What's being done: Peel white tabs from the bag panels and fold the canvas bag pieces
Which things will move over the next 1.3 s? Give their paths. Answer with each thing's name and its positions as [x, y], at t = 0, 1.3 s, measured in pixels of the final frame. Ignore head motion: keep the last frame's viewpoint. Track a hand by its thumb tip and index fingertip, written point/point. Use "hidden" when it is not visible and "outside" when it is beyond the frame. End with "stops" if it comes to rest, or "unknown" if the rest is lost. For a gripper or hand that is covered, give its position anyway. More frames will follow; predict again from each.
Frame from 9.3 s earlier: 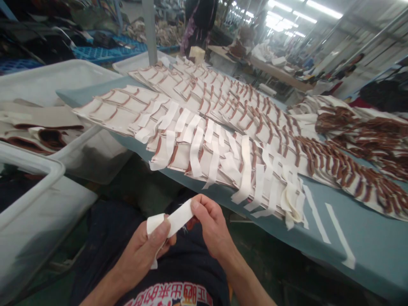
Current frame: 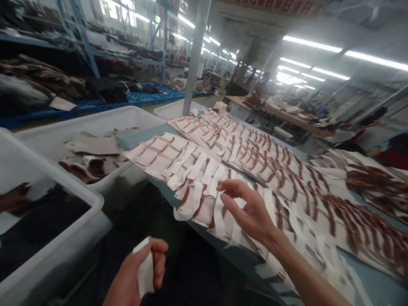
bunch of white tabs: [145, 269] [165, 295]
left hand: [154, 239]/[163, 252] [183, 265]/[185, 266]
right hand: [222, 196]/[219, 188] [179, 305]/outside

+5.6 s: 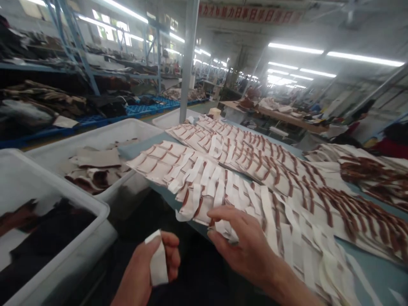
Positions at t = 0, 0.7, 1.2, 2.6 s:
bunch of white tabs: [157, 259] [171, 275] [174, 268] [170, 263]
left hand: [162, 236]/[174, 243] [172, 245]/[188, 231] [185, 243]/[187, 248] [177, 263]/[186, 269]
right hand: [212, 229]/[207, 220] [184, 295]/outside [186, 272]/[187, 290] [196, 253]/[200, 272]

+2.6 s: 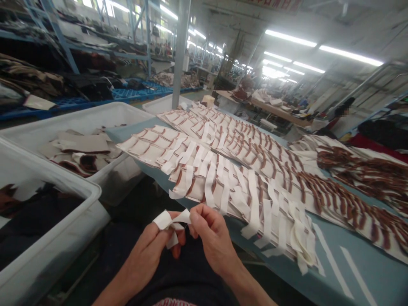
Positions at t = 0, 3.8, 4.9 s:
bunch of white tabs: [166, 225] [164, 207] [166, 226]
white tab strip: [183, 218] [234, 144] [234, 144]
left hand: [172, 224]/[180, 230] [166, 189]/[172, 204] [178, 223]/[186, 229]
right hand: [190, 210]/[192, 227] [229, 167]/[230, 168] [178, 228]/[180, 240]

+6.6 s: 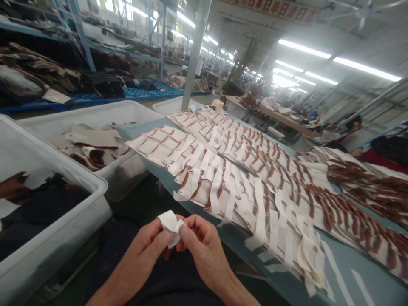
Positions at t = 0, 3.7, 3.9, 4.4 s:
bunch of white tabs: [170, 225] hidden [182, 214] [178, 234]
right hand: [179, 224]/[180, 236] [265, 174]/[265, 169] [221, 220]/[221, 208] [183, 237]/[180, 240]

